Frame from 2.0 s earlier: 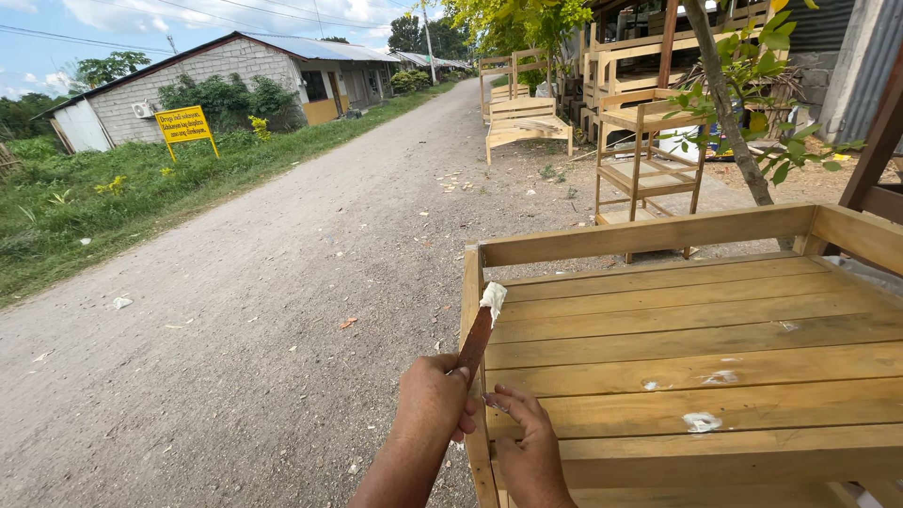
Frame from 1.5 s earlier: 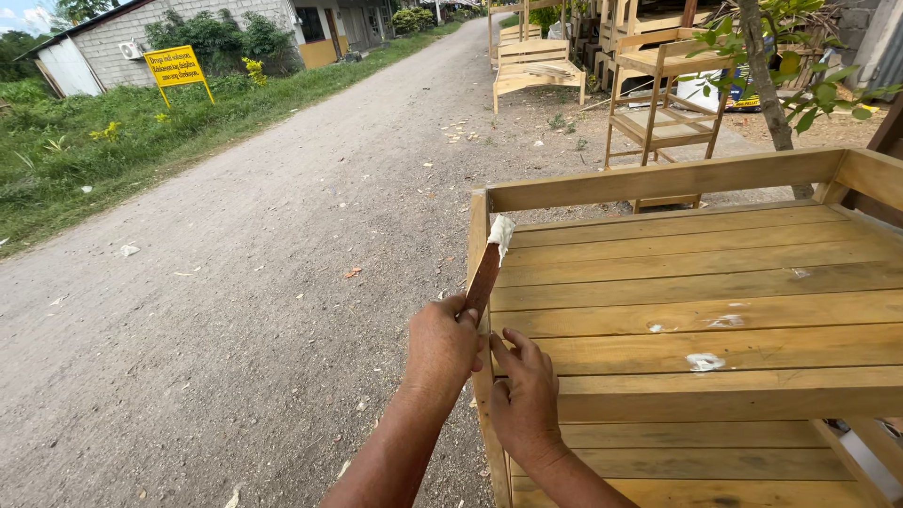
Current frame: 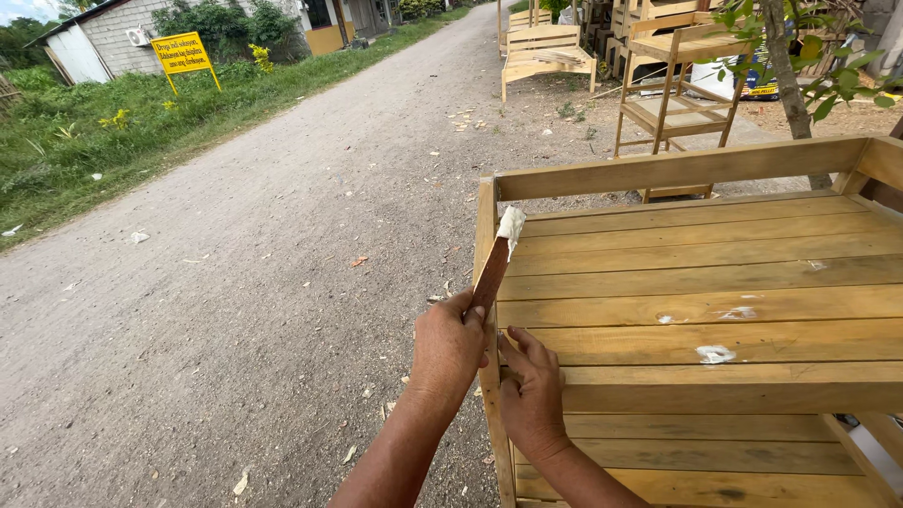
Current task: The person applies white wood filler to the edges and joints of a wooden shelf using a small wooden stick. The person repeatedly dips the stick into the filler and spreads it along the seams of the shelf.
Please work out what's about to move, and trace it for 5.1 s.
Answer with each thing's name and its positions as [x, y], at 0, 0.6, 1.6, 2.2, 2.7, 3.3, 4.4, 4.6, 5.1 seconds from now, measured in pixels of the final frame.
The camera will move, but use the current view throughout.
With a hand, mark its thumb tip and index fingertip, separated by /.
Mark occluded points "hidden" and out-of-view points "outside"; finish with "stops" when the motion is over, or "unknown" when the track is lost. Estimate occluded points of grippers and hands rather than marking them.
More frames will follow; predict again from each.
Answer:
right hand: [515, 383]/[495, 336] [519, 364]/[510, 310] [548, 280]/[533, 222] [535, 353]/[509, 331] [522, 356]/[508, 343] [520, 347]/[509, 343] [532, 341]/[517, 345] [535, 346]/[520, 348] [531, 343]/[516, 354]

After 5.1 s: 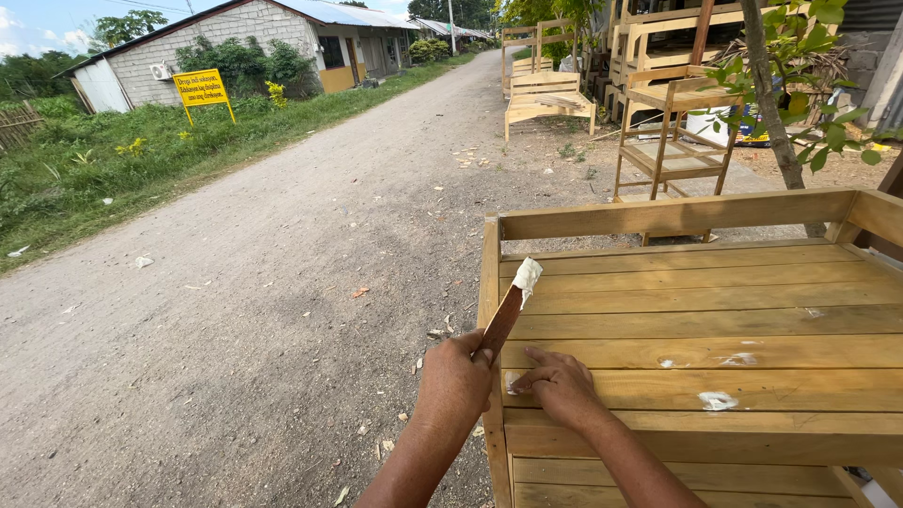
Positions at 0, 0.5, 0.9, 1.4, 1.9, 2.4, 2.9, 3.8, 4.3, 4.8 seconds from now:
wooden stick tipped with white filler: [506, 315] [476, 292] [475, 290] [478, 292] [474, 327] [466, 317] [469, 311] stops
left hand: [486, 350]/[485, 337] [459, 329]/[459, 311] [458, 328]/[456, 313] [459, 332]/[458, 313] [453, 367]/[457, 346] [444, 358]/[442, 341] [451, 348]/[449, 333] [450, 349]/[445, 333] [455, 351]/[453, 337] [449, 348]/[447, 332]
right hand: [532, 381]/[516, 393] [541, 365]/[505, 338] [537, 363]/[493, 340] [534, 351]/[498, 345] [533, 332]/[495, 288] [542, 358]/[504, 336] [530, 361]/[490, 344] [531, 352]/[487, 346] [538, 349]/[492, 335] [534, 339]/[498, 323]

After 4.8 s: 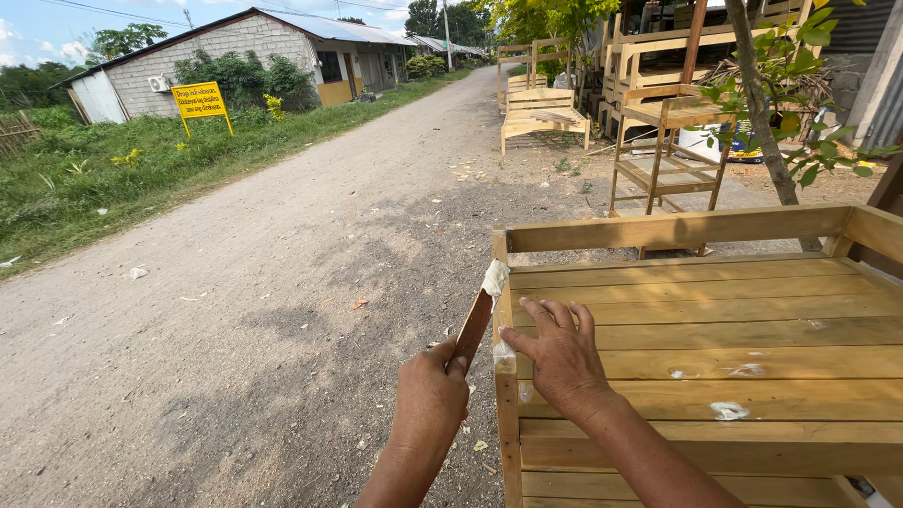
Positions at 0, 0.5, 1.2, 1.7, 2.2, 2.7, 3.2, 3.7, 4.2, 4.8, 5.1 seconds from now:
wooden stick tipped with white filler: [477, 319] [479, 315] [484, 312] [486, 314] [501, 318] [531, 313] stops
left hand: [458, 360]/[454, 344] [462, 354]/[458, 341] [469, 352]/[463, 337] [470, 351]/[467, 335] [476, 356]/[476, 338] [506, 349]/[501, 343] [503, 353]/[498, 346] [506, 352]/[502, 346] [506, 349]/[502, 344] [498, 349]/[496, 341] [508, 348]/[505, 343]
right hand: [540, 351]/[504, 335] [527, 360]/[497, 360] [534, 344]/[493, 336] [541, 371]/[488, 342] [563, 347]/[543, 289] [600, 340]/[591, 297] [564, 376]/[540, 358] [548, 376]/[542, 355] [544, 376]/[541, 358] [570, 371]/[545, 358] [562, 375]/[536, 358]

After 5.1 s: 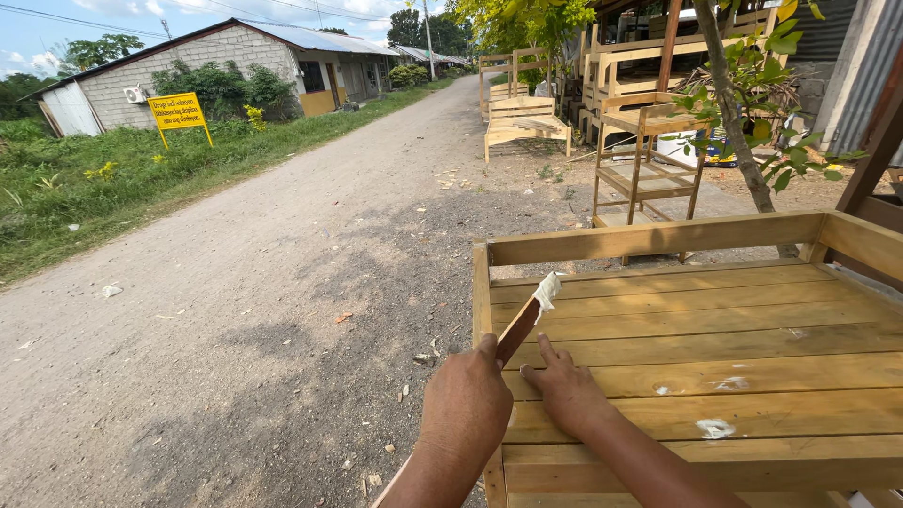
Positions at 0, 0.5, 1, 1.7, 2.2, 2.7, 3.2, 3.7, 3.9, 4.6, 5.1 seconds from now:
right hand: [549, 387]/[522, 370] [550, 395]/[518, 373] [542, 389]/[532, 369] [564, 376]/[562, 361] [545, 389]/[517, 369] [548, 378]/[526, 350] [533, 382]/[513, 371] [553, 390]/[552, 374] [546, 393]/[545, 374] [525, 390]/[523, 378] [533, 389]/[518, 385]

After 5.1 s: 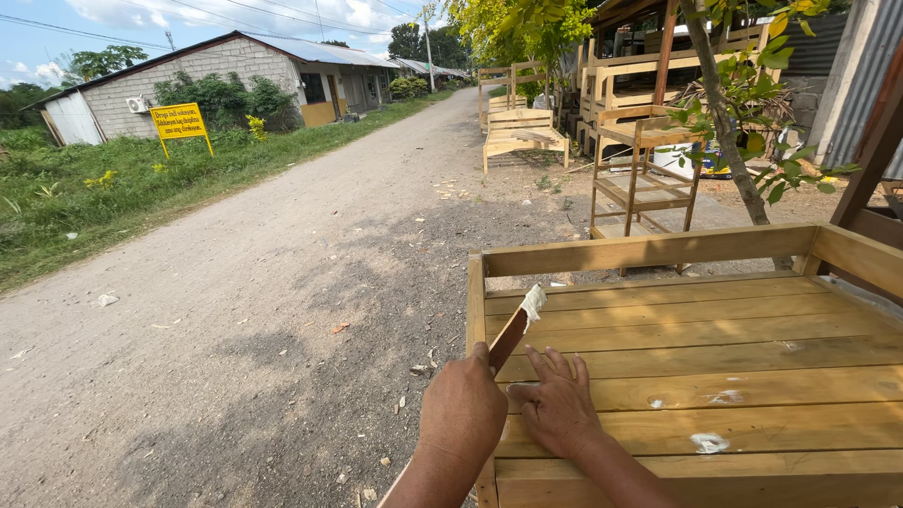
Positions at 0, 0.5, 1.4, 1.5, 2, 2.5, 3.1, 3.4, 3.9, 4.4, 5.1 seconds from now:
wooden stick tipped with white filler: [511, 334] [509, 336] [504, 336] [502, 336] [485, 334] [506, 345] [506, 384] [519, 393] [529, 407] [531, 407] [517, 399]
left hand: [485, 379]/[476, 364] [481, 378]/[476, 363] [475, 377]/[471, 369] [474, 377]/[468, 369] [459, 373]/[451, 355] [480, 392]/[470, 365] [481, 432]/[476, 396] [487, 438]/[485, 397] [488, 455]/[491, 414] [490, 457]/[493, 419] [482, 447]/[481, 411]
right hand: [529, 401]/[514, 397] [527, 403]/[523, 385] [513, 403]/[511, 382] [518, 400]/[520, 385] [508, 433]/[499, 409] [561, 378]/[548, 347] [557, 412]/[535, 370] [565, 432]/[550, 379] [561, 469]/[546, 446] [553, 465]/[543, 432] [550, 484]/[519, 438]

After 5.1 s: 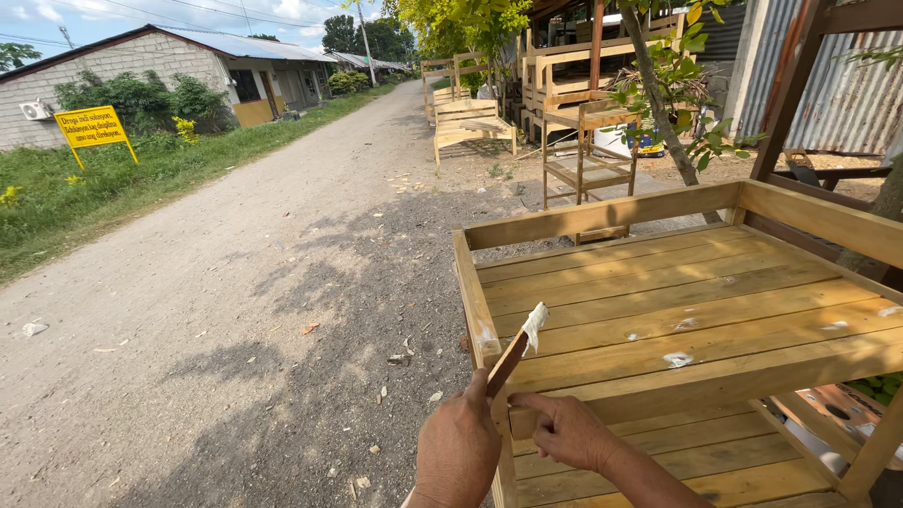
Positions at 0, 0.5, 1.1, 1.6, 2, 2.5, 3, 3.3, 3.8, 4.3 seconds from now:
wooden stick tipped with white filler: [509, 358] [509, 356] [514, 360] [514, 362] [525, 364] [529, 363] [529, 371] [530, 371] [529, 373] [536, 371]
left hand: [483, 405]/[477, 375] [485, 401]/[478, 370] [488, 405]/[481, 370] [489, 405]/[483, 376] [501, 410]/[494, 383] [503, 410]/[497, 383] [502, 416]/[496, 388] [506, 417]/[500, 388] [504, 416]/[499, 392] [513, 414]/[507, 390]
right hand: [542, 435]/[510, 399] [543, 441]/[510, 408] [558, 438]/[539, 393] [558, 436]/[544, 398] [569, 439]/[562, 390] [573, 439]/[550, 391] [579, 413]/[583, 359] [567, 418]/[561, 366] [589, 427]/[576, 393] [593, 428]/[595, 388]

